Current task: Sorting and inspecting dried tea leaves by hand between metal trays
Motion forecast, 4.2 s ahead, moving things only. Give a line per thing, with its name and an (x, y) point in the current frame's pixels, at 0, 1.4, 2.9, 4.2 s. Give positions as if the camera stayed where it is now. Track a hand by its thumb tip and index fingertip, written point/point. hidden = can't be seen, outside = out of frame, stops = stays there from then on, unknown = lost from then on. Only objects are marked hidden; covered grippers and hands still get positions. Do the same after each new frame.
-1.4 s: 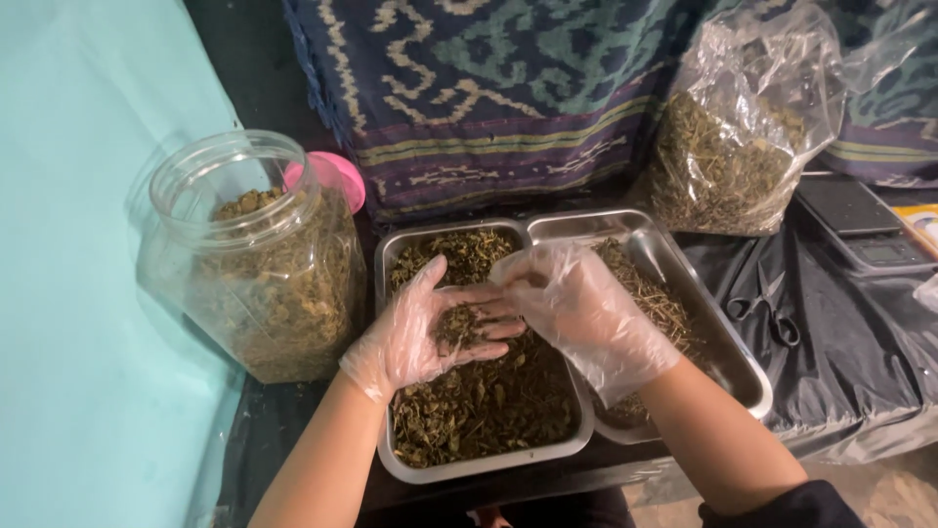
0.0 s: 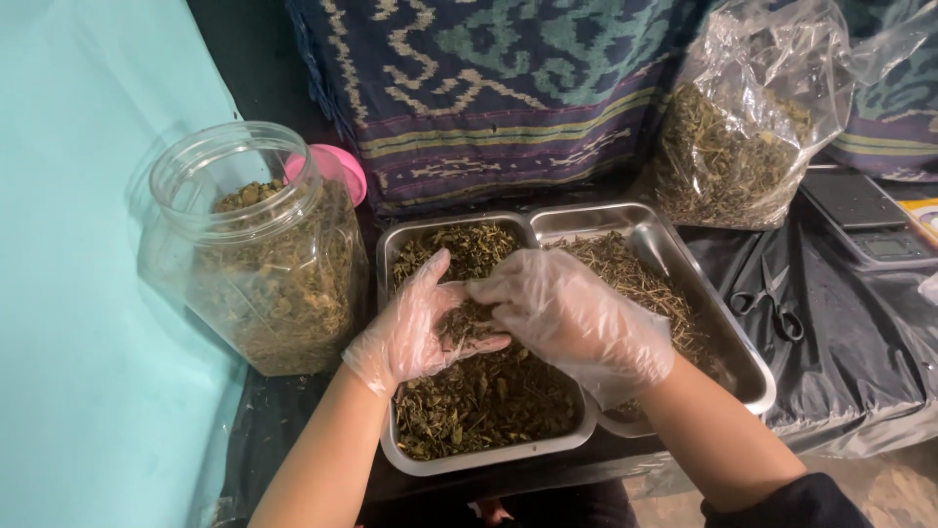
left hand: (445, 249)/(501, 284) (441, 254)/(494, 285) (200, 18)/(237, 98) (300, 76)/(293, 114)
right hand: (494, 319)/(485, 307) (493, 314)/(486, 306) (485, 354)/(522, 361) (487, 354)/(528, 363)

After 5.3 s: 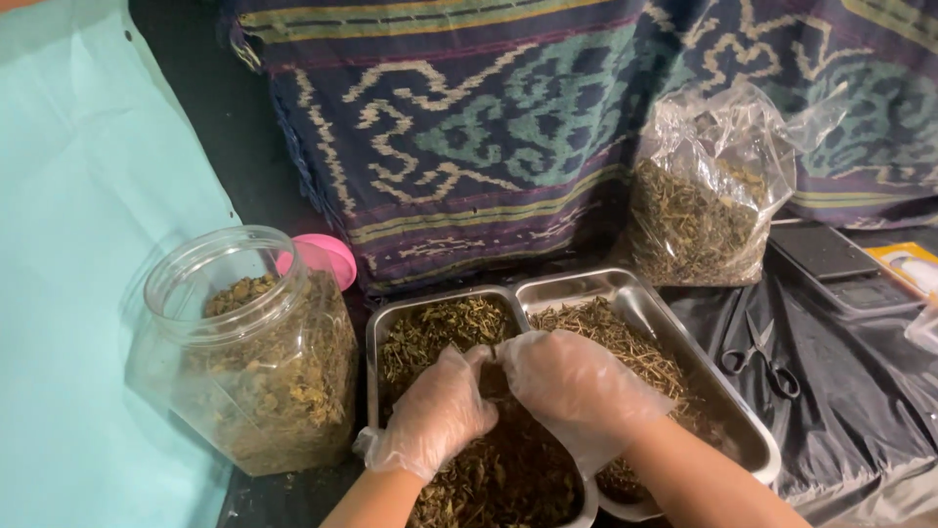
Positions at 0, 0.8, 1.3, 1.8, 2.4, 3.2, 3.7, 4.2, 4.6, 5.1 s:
handful of dried tea leaves: (492, 381) (445, 382) (464, 400) (467, 406) (462, 408) (460, 409) (460, 417) (462, 411) stops
left hand: (487, 416)/(484, 363) (437, 350)/(446, 350) (438, 345)/(466, 351) (437, 343)/(473, 359) (437, 363)/(444, 352) (441, 354)/(486, 362) (439, 359)/(446, 364) (444, 333)/(470, 366) (442, 356)/(478, 364) (442, 363)/(445, 378)
right hand: (517, 398)/(512, 375) (520, 359)/(509, 372) (486, 378)/(470, 360) (476, 374)/(462, 364) (472, 390)/(464, 380) (480, 387)/(458, 348) (492, 399)/(467, 386) (479, 371)/(463, 373) (555, 338)/(543, 340) (498, 393)/(485, 392)

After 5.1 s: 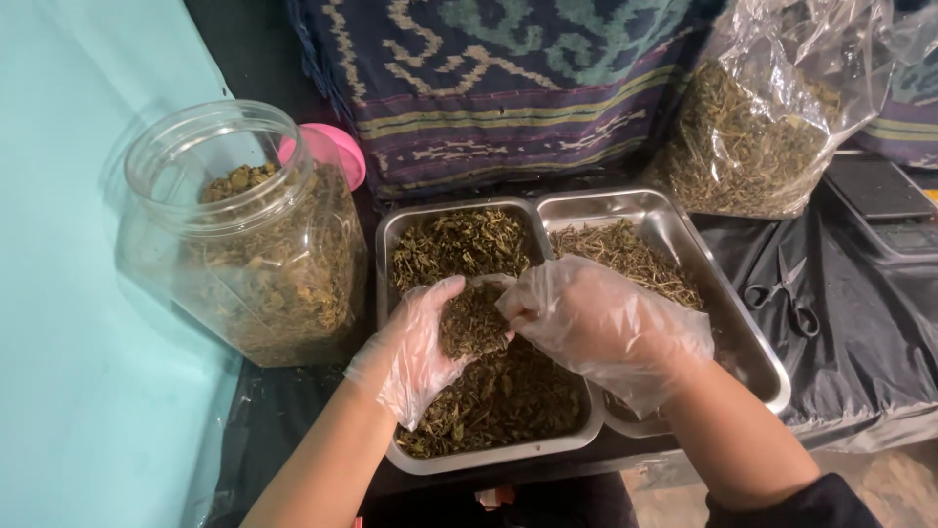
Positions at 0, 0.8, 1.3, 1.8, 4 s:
left hand: (460, 275)/(460, 290) (468, 275)/(485, 293) (482, 305)/(477, 291) (466, 294)/(476, 281) (461, 307)/(462, 282)
right hand: (521, 311)/(506, 308) (538, 288)/(516, 291) (505, 347)/(471, 326) (506, 314)/(507, 302) (498, 307)/(490, 302)

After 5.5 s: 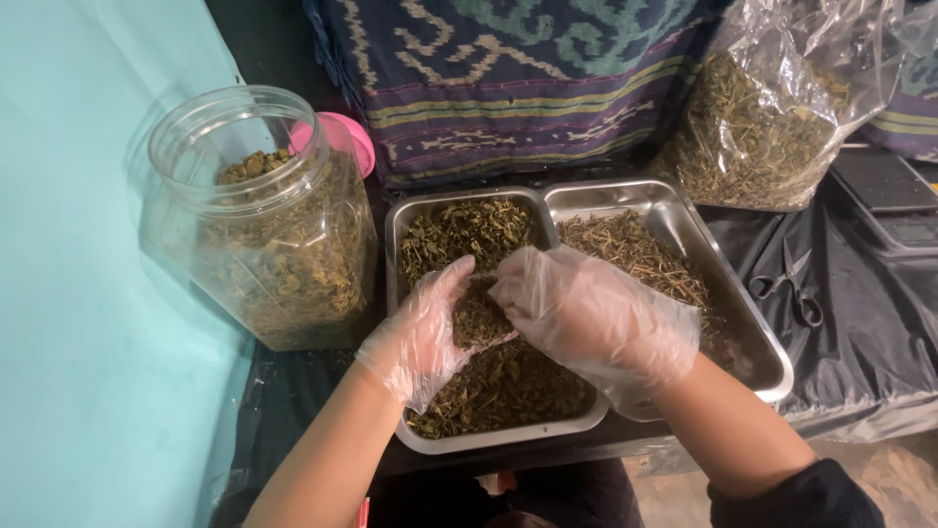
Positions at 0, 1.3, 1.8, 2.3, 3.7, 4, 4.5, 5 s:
handful of dried tea leaves: (479, 315) (476, 322) (482, 310) (475, 309) (488, 308) (493, 300) stops
left hand: (445, 337)/(483, 286) (455, 271)/(478, 267) (460, 287)/(470, 265) (470, 292)/(460, 266) (461, 267)/(472, 272) (471, 259)/(484, 271) (478, 245)/(492, 268) (477, 251)/(499, 270)
right hand: (510, 307)/(495, 287) (489, 295)/(477, 288) (513, 295)/(503, 266) (529, 327)/(517, 280) (529, 288)/(507, 265) (583, 254)/(547, 258) (639, 258)/(639, 268) (652, 253)/(648, 253)

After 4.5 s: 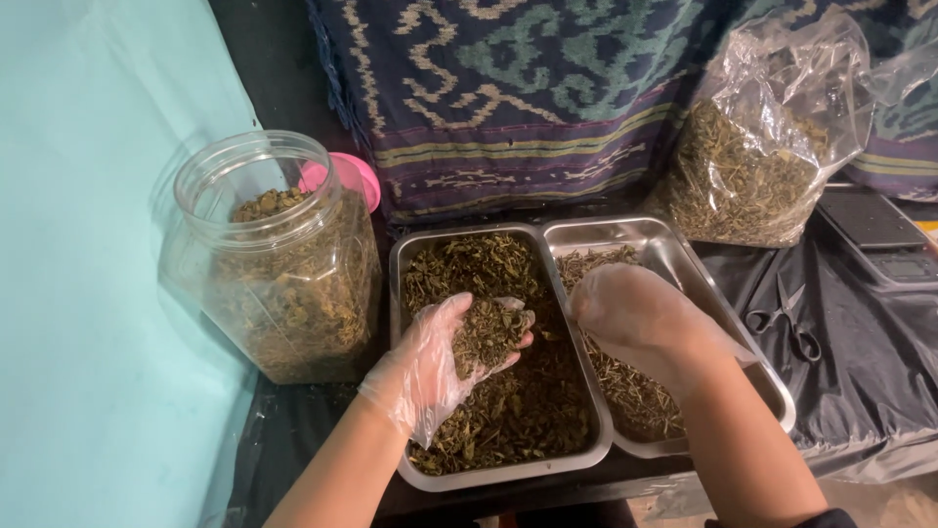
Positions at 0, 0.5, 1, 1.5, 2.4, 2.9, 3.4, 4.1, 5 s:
left hand: (479, 281)/(493, 303) (478, 286)/(499, 305) (475, 278)/(491, 301) (478, 265)/(498, 293) (486, 270)/(503, 306) (487, 267)/(487, 296) (481, 367)/(478, 311) (484, 294)/(520, 311) (446, 283)/(487, 284)
right hand: (635, 293)/(635, 302) (647, 289)/(643, 288) (588, 299)/(588, 291) (512, 311)/(486, 296) (527, 311)/(519, 313) (523, 328)/(507, 315) (529, 356)/(513, 313) (550, 291)/(543, 297) (539, 332)/(524, 308)

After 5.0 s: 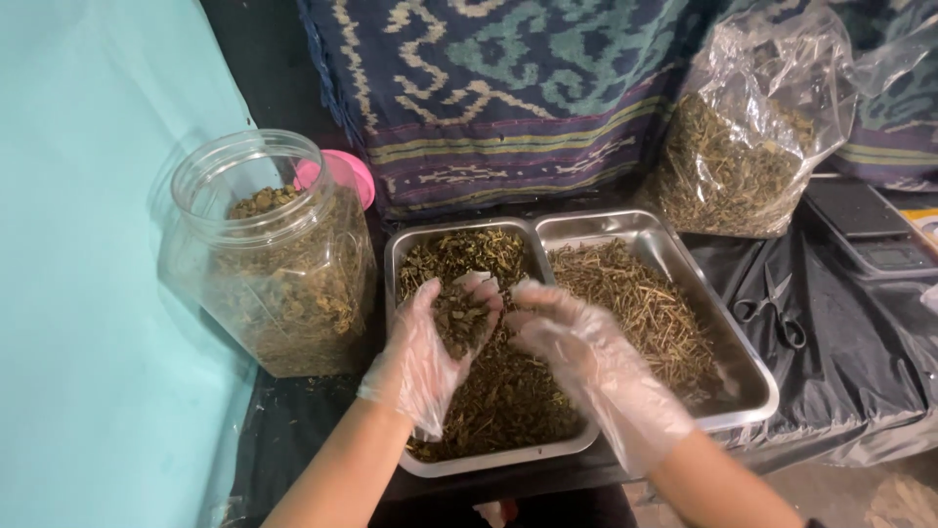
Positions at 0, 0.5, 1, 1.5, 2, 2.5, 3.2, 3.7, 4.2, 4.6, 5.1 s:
handful of dried tea leaves: (460, 318) (500, 336) (505, 347) (517, 343) (499, 368) (489, 382) (496, 387) (496, 386) (491, 393) (497, 386) (498, 384)
left hand: (436, 275)/(475, 275) (482, 285)/(527, 280) (491, 282)/(515, 265) (478, 320)/(522, 306) (480, 340)/(516, 332) (478, 357)/(507, 339) (476, 352)/(508, 350) (477, 351)/(518, 351) (476, 358)/(504, 358) (475, 346)/(508, 356) (477, 353)/(524, 347)
right hand: (525, 320)/(511, 298) (533, 325)/(494, 313) (537, 331)/(488, 337) (544, 315)/(515, 312) (545, 330)/(529, 308) (543, 353)/(525, 343) (505, 339)/(507, 366) (571, 337)/(577, 303) (522, 380)/(508, 364) (556, 355)/(534, 336) (588, 329)/(587, 299)

